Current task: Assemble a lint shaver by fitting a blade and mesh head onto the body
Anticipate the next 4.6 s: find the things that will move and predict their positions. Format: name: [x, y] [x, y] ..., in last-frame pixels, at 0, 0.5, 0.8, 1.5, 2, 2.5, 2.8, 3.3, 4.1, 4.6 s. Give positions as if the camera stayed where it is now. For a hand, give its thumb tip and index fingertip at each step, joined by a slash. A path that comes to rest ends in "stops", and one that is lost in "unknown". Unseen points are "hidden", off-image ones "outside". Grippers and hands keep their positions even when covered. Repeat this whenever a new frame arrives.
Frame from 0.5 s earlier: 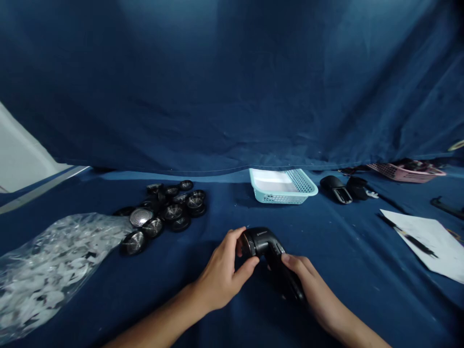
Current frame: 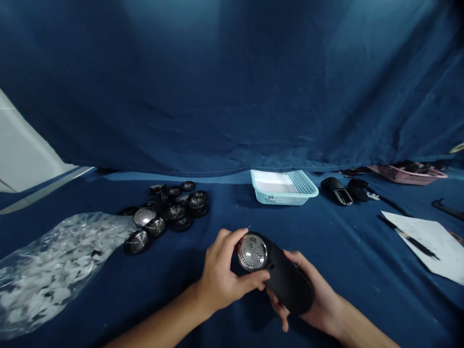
black lint shaver body: [281, 275] [285, 296] [285, 302] [286, 308] [278, 321] [258, 315] [256, 284] [255, 285] [262, 272] [254, 261]
round silver mesh head: [252, 251] [258, 269] [257, 274] [259, 286] [257, 299] [250, 277] [242, 244] [237, 252] [244, 238] hidden
left hand: [268, 277]/[248, 232] [291, 317]/[271, 247] [275, 306]/[277, 260] [272, 320]/[283, 278] [265, 346]/[291, 302] [253, 334]/[272, 265] [242, 270]/[263, 232] [232, 265]/[257, 246] [241, 256]/[251, 208] [257, 244]/[267, 250]
right hand: [281, 251]/[265, 286] [278, 261]/[270, 313] [283, 265]/[270, 312] [276, 264]/[270, 321] [271, 288]/[258, 292] [266, 289]/[237, 310] [270, 272]/[245, 266] [268, 283]/[250, 258] [281, 290]/[265, 250] [268, 284]/[271, 254]

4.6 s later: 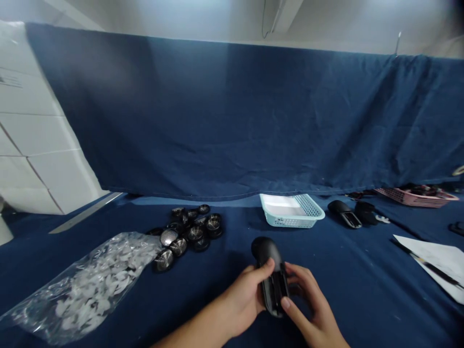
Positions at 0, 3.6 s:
black lint shaver body: [344, 214] [376, 246]
right hand: [286, 298]/[286, 269] [381, 265]/[396, 239]

